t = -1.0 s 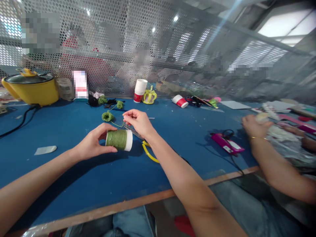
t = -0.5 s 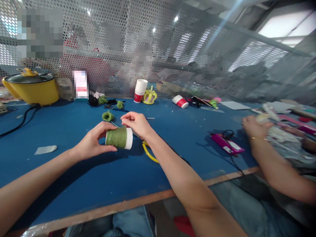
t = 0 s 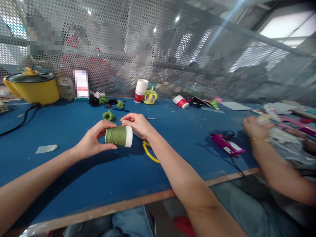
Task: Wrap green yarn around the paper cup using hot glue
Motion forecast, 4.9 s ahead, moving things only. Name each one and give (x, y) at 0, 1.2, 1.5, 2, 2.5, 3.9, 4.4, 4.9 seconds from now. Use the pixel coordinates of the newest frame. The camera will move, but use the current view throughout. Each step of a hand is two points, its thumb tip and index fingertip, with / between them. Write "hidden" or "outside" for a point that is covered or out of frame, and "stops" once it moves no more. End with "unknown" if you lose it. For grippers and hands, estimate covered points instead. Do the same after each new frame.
paper cup wrapped in green yarn: (119, 136) (119, 137) (119, 136) (114, 129) (112, 141) (116, 130) (114, 131) (112, 129)
blue hot glue gun: hidden (144, 118) (144, 118) (144, 118) (144, 118) (144, 118) (139, 118) (144, 110)
left hand: (115, 146)/(117, 127) (117, 147)/(118, 129) (115, 144)/(117, 131) (114, 141)/(112, 124) (113, 125)/(115, 127) (116, 125)/(112, 125) (115, 127)/(112, 123) (114, 125)/(111, 123)
right hand: (122, 122)/(121, 121) (121, 125)/(121, 123) (121, 121)/(121, 120) (120, 122)/(122, 127) (118, 133)/(120, 138) (124, 127)/(123, 131) (140, 120)/(142, 122) (143, 120)/(144, 116)

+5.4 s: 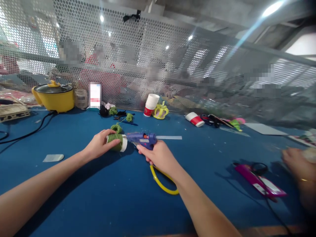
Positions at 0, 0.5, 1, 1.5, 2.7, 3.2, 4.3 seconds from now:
right hand: (138, 146)/(140, 150) (138, 147)/(142, 154) (138, 151)/(142, 158) (140, 148)/(143, 156) (141, 146)/(143, 152) (141, 147)/(144, 154) (140, 150)/(143, 157)

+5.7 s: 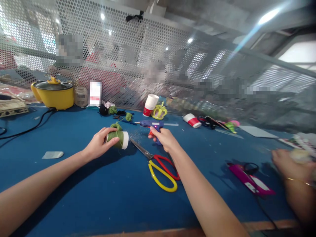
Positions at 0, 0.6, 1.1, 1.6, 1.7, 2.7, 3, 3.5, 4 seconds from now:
paper cup wrapped in green yarn: (118, 140) (124, 151) (126, 154) (123, 153) (123, 154) (125, 156) (124, 153) (123, 148) (124, 150)
blue hot glue gun: (153, 125) (154, 136) stops
ball of green yarn: (116, 126) (116, 126) (116, 126) (124, 130) stops
left hand: (118, 138)/(118, 131) (124, 156)/(128, 142) (125, 162)/(131, 147) (124, 145)/(123, 143) (124, 146)/(123, 144) (125, 155)/(126, 145) (124, 153)/(125, 142) (122, 144)/(122, 137) (122, 149)/(123, 139)
right hand: (149, 128)/(149, 135) (130, 126)/(125, 141) (123, 139)/(126, 140) (137, 124)/(140, 129) (138, 123)/(140, 128) (132, 128)/(136, 133) (129, 131)/(133, 136) (124, 135)/(128, 138) (124, 135)/(128, 139)

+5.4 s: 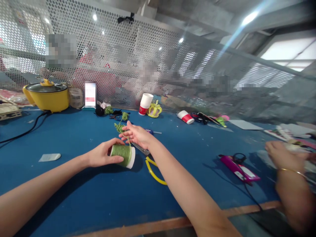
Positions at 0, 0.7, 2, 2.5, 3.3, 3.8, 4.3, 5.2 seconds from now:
paper cup wrapped in green yarn: (122, 156) (125, 159) (122, 152) (120, 149) stops
blue hot glue gun: (149, 132) (149, 132) (149, 132) (146, 132) (147, 133) (147, 142) (147, 144) (146, 141)
ball of green yarn: (120, 128) (109, 115) (110, 120) stops
left hand: (123, 158)/(124, 146) (124, 165)/(127, 135) (123, 161)/(127, 144) (121, 153)/(122, 142) (120, 147)/(120, 141) (119, 146)/(116, 141) (118, 146)/(117, 141) (120, 150)/(120, 142)
right hand: (126, 120)/(123, 129) (102, 96)/(107, 105) (134, 137)/(136, 146) (148, 139)/(149, 137) (144, 141)/(145, 146) (143, 150)/(151, 157) (144, 152)/(151, 159) (145, 147)/(148, 153)

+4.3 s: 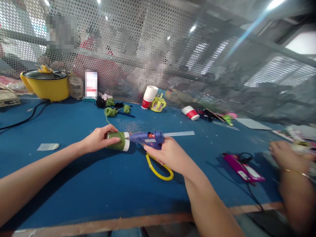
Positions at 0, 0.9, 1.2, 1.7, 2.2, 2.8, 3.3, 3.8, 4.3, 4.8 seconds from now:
paper cup wrapped in green yarn: (118, 141) (120, 143) (120, 142) (120, 142) (121, 142) (119, 140) (121, 142) (120, 140) (123, 140) (124, 145)
blue hot glue gun: (149, 138) (150, 135) (150, 137) (152, 137) (150, 133) (150, 137) (149, 132) (154, 119) (155, 127) (155, 127)
left hand: (119, 139)/(117, 134) (120, 144)/(121, 135) (120, 142)/(120, 134) (120, 143)/(120, 134) (120, 146)/(122, 135) (119, 140)/(119, 133) (120, 146)/(122, 135) (119, 145)/(122, 134) (119, 147)/(125, 139) (120, 151)/(128, 137)
right hand: (145, 147)/(153, 154) (147, 142)/(150, 148) (148, 145)/(149, 151) (149, 145)/(149, 150) (147, 141)/(147, 145) (147, 146)/(153, 153) (145, 141)/(150, 147) (149, 126)/(152, 129) (137, 122)/(139, 129) (122, 136)/(125, 136)

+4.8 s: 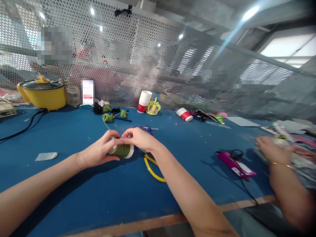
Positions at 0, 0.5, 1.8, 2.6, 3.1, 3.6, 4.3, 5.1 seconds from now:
paper cup wrapped in green yarn: (122, 150) (120, 146) (122, 148) (123, 149) (123, 148) (119, 144) (120, 142) (119, 141)
left hand: (118, 156)/(125, 142) (119, 148)/(116, 138) (120, 156)/(119, 139) (119, 157)/(120, 139) (120, 156)/(120, 139) (120, 151)/(117, 138) (119, 148)/(116, 135) (119, 148)/(118, 133)
right hand: (119, 141)/(122, 140) (129, 125)/(130, 125) (124, 132)/(125, 132) (124, 133)/(125, 133) (124, 133)/(124, 134) (123, 142)/(124, 141) (136, 126)/(137, 126) (131, 127)/(128, 132)

